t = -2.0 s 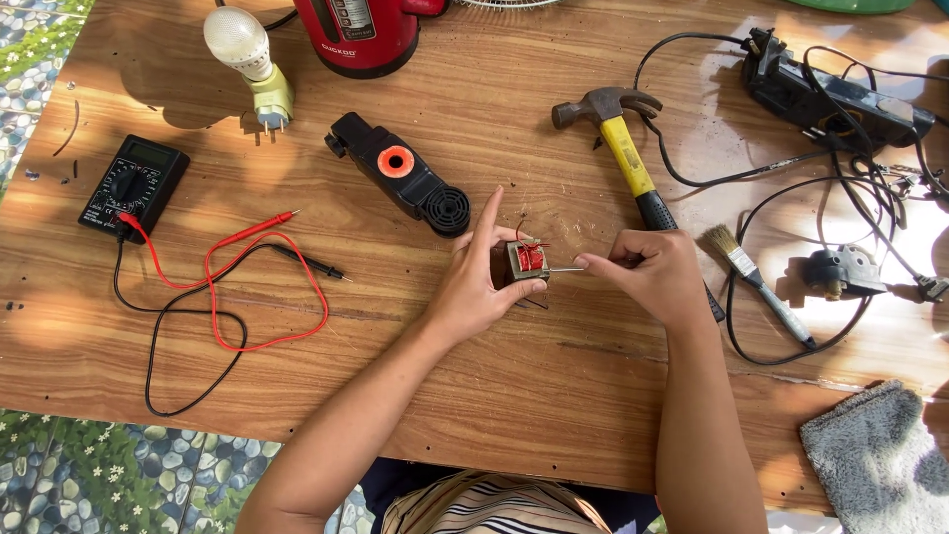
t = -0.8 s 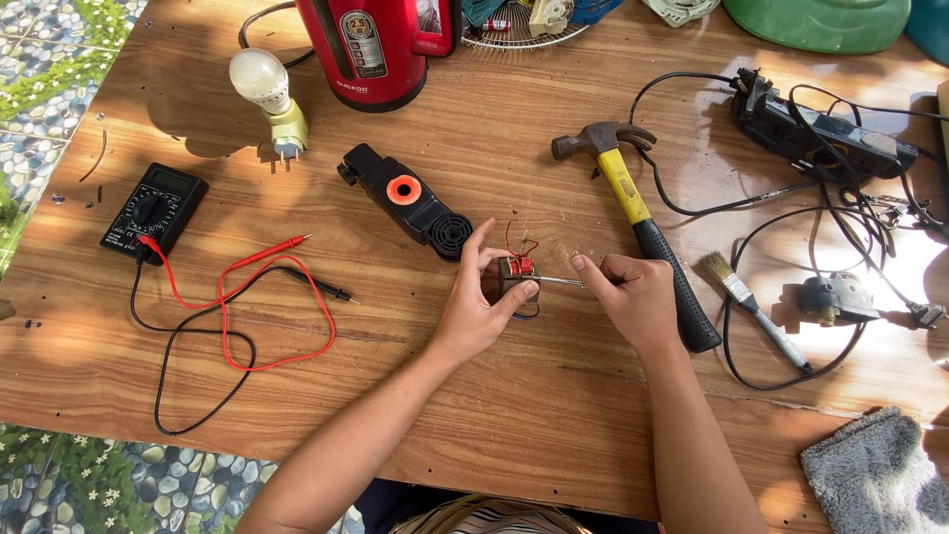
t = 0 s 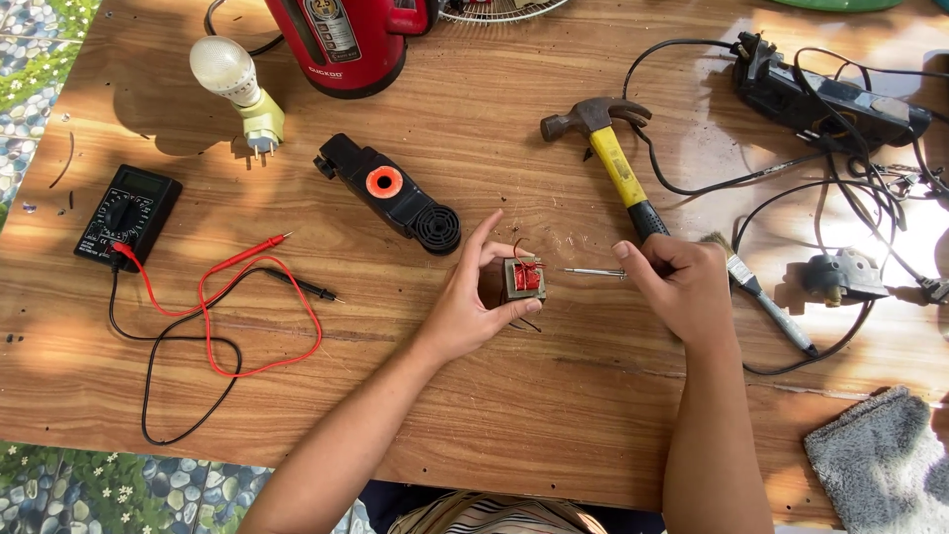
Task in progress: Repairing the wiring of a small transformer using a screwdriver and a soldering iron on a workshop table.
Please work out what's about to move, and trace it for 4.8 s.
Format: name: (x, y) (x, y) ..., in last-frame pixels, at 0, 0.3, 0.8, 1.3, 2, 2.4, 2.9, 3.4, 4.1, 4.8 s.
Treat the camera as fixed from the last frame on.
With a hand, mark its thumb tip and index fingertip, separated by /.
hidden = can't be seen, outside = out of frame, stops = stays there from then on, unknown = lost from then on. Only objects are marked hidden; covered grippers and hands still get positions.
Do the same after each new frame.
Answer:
small red and gray transformer: (523, 279) (528, 289) (523, 290) (524, 288) (527, 289) (525, 288) (527, 292) stops
clear-handled tester screwdriver: (618, 271) (608, 273) (599, 275) (586, 280) (576, 281) (577, 280) (572, 278) (573, 279) (593, 247) (578, 243)
left hand: (539, 309)/(500, 215) (537, 322)/(521, 228) (526, 325)/(525, 225) (530, 323)/(521, 220) (531, 328)/(522, 242) (532, 328)/(521, 247) (528, 331)/(526, 240) (530, 327)/(531, 249) (518, 323)/(522, 268) (514, 325)/(522, 277)
right hand: (621, 246)/(645, 285) (620, 255)/(633, 273) (606, 263)/(626, 278) (587, 262)/(603, 280) (594, 255)/(605, 296) (592, 254)/(605, 298) (583, 247)/(602, 292) (581, 255)/(583, 281) (576, 274)/(605, 255) (528, 325)/(530, 275)

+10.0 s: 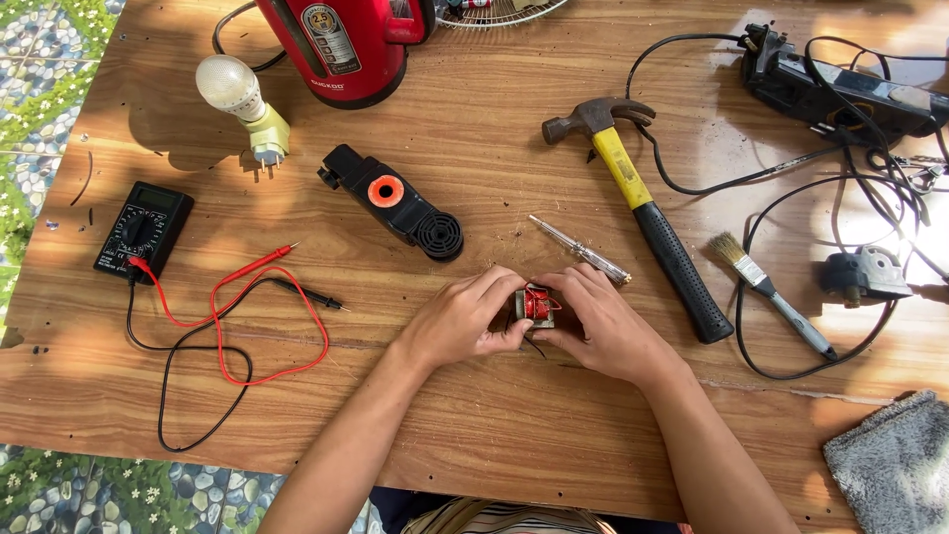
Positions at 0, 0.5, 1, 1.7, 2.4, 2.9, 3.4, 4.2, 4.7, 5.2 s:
small red and gray transformer: (534, 306) (532, 306) (532, 310) (528, 310) (529, 308) (530, 312) (543, 333) (531, 350) (515, 284) (555, 289)
left hand: (525, 324)/(526, 290) (526, 318)/(527, 286) (528, 344)/(523, 279) (521, 333)/(518, 297) (530, 327)/(519, 304) (529, 329)/(521, 308) (539, 372)/(531, 288) (507, 372)/(532, 315) (529, 291)/(503, 275) (520, 297)/(527, 294)
right hand: (537, 338)/(537, 288) (536, 337)/(537, 289) (536, 341)/(536, 287) (531, 331)/(534, 296) (535, 322)/(532, 298) (535, 325)/(530, 305) (620, 295)/(599, 256) (642, 337)/(584, 270) (567, 344)/(547, 271) (563, 294)/(569, 264)

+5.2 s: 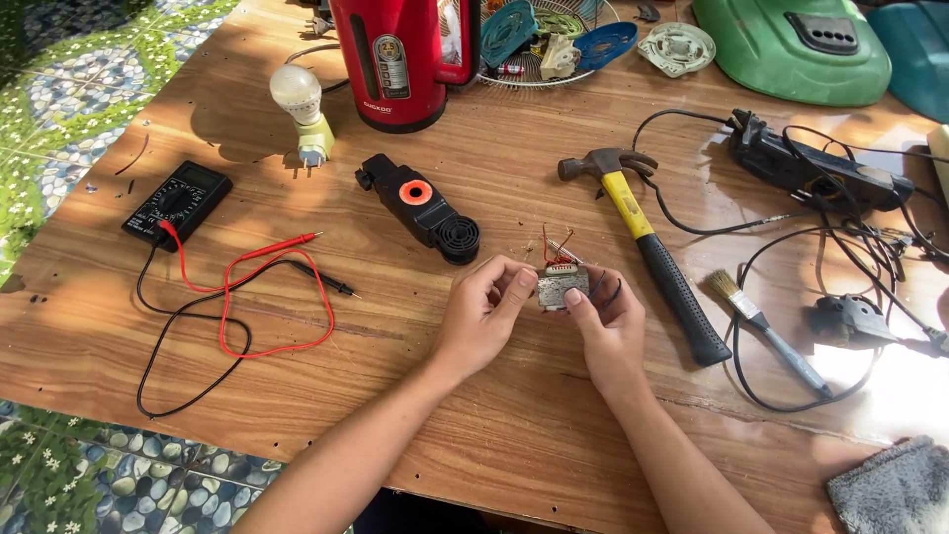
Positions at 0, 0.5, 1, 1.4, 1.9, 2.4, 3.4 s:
small red and gray transformer: (562, 288) (571, 300) (568, 295) (563, 299) (542, 288) (547, 284) (544, 109)
left hand: (534, 272)/(538, 277) (521, 267)/(523, 245) (553, 333)/(556, 268) (555, 338)/(542, 260) (542, 319)/(515, 222) (544, 297)/(518, 233) (550, 125)/(530, 82)
right hand: (570, 291)/(577, 265) (583, 300)/(586, 269) (580, 297)/(583, 270) (576, 297)/(575, 268) (547, 307)/(557, 268) (563, 311)/(576, 239) (492, 351)/(525, 357)

